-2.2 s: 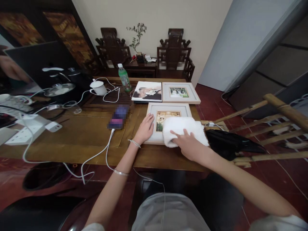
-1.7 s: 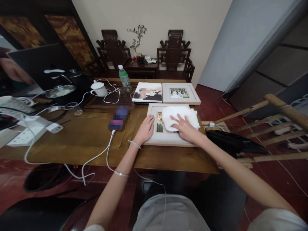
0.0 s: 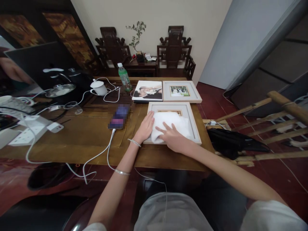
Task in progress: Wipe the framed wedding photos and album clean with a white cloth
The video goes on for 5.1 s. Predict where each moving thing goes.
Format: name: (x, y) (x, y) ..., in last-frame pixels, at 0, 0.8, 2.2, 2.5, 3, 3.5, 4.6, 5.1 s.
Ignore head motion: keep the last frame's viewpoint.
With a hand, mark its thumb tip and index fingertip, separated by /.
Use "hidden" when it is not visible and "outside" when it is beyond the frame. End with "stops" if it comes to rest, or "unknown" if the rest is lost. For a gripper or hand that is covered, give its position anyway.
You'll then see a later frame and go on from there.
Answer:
white cloth: (170, 126) (179, 132) (196, 109) (199, 119) (202, 126) (185, 106) (184, 102) (186, 134)
left hand: (154, 119)/(155, 113) (150, 124)/(157, 116) (155, 123)/(156, 117) stops
right hand: (169, 139)/(158, 139) (176, 147)/(166, 146) (193, 118)/(183, 114) (196, 130)/(186, 127) (201, 139)/(188, 134) (182, 117)/(175, 114) (182, 111)/(173, 106) (185, 148)/(170, 145)

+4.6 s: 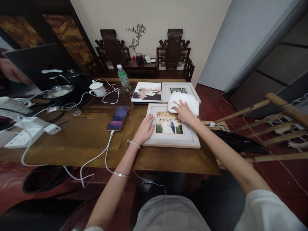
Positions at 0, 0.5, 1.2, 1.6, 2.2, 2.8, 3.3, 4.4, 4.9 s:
white cloth: (183, 104) (185, 136) (181, 107) (180, 133) (166, 110) (195, 109) (205, 135) (208, 135) (177, 132)
right hand: (181, 113)/(173, 108) (185, 150)/(170, 147) (178, 117)/(169, 114) (181, 145)/(166, 144) (158, 119)/(155, 118) (189, 116)/(183, 114) (203, 145)/(191, 146) (205, 147)/(193, 147) (166, 143)/(164, 145)

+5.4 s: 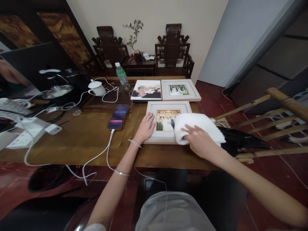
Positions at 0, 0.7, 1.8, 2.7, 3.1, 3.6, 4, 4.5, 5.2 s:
white cloth: (198, 128) (184, 105) (182, 105) (181, 124) (183, 102) (185, 132) (169, 123) (166, 111) (197, 130)
left hand: (155, 123)/(155, 116) (155, 123)/(155, 116) (155, 123)/(155, 116) (155, 123)/(156, 116) (155, 123)/(155, 116) (155, 122)/(155, 116) (152, 118)/(154, 112) (152, 118)/(152, 110) (153, 122)/(156, 116)
right hand: (192, 141)/(184, 140) (179, 115)/(174, 112) (180, 115)/(172, 110) (181, 137)/(168, 134) (180, 112)/(172, 108) (186, 145)/(169, 145) (166, 135)/(155, 134) (158, 122)/(154, 120) (193, 144)/(182, 141)

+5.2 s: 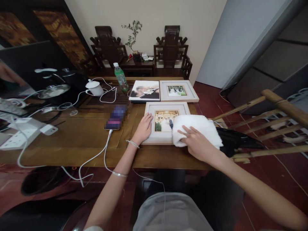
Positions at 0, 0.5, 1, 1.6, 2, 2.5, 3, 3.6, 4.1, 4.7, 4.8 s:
white cloth: (195, 130) (177, 130) (199, 118) (202, 127) (183, 133) (169, 113) (168, 102) (200, 123) (192, 125) (182, 112) (183, 121)
right hand: (191, 144)/(180, 142) (169, 143)/(164, 143) (194, 130)/(185, 127) (199, 139)/(188, 137) (178, 147)/(169, 143) (166, 121)/(158, 121) (165, 110)/(159, 110) (199, 136)/(189, 134) (190, 137)/(178, 135) (178, 122)/(171, 119) (181, 131)/(172, 128)

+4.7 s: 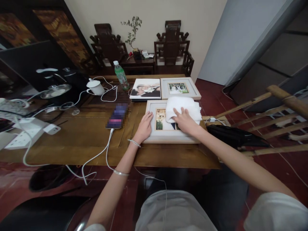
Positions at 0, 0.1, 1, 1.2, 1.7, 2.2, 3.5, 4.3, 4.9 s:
white cloth: (183, 110) (185, 119) (182, 99) (181, 107) (178, 138) (166, 112) (170, 131) (198, 112) (203, 123)
right hand: (179, 120)/(172, 118) (183, 129)/(173, 127) (181, 110)/(171, 106) (178, 118)/(169, 116) (176, 156)/(164, 152) (161, 124)/(153, 121) (162, 143)/(158, 145) (194, 120)/(187, 119) (199, 134)/(189, 134)

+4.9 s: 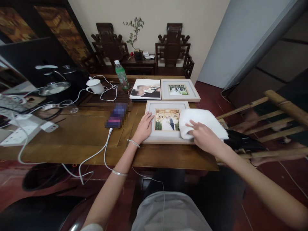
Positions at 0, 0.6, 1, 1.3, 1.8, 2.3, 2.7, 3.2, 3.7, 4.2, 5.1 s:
white cloth: (202, 124) (186, 119) (182, 103) (184, 123) (177, 121) (174, 105) (176, 135) (165, 111) (187, 103) (206, 132) (191, 112)
left hand: (152, 122)/(156, 116) (152, 122)/(156, 116) (152, 122)/(155, 117) (152, 122)/(156, 116) (152, 121)/(155, 116) (152, 121)/(155, 116) (153, 120)/(156, 116) (152, 118)/(152, 110) (149, 124)/(155, 114) stops
right hand: (197, 136)/(188, 135) (185, 129)/(174, 126) (180, 113)/(172, 110) (183, 135)/(171, 133) (177, 133)/(164, 131) (173, 116)/(163, 115) (178, 149)/(162, 150) (159, 121)/(154, 120) (181, 109)/(176, 108) (203, 143)/(189, 143) (187, 120)/(179, 118)

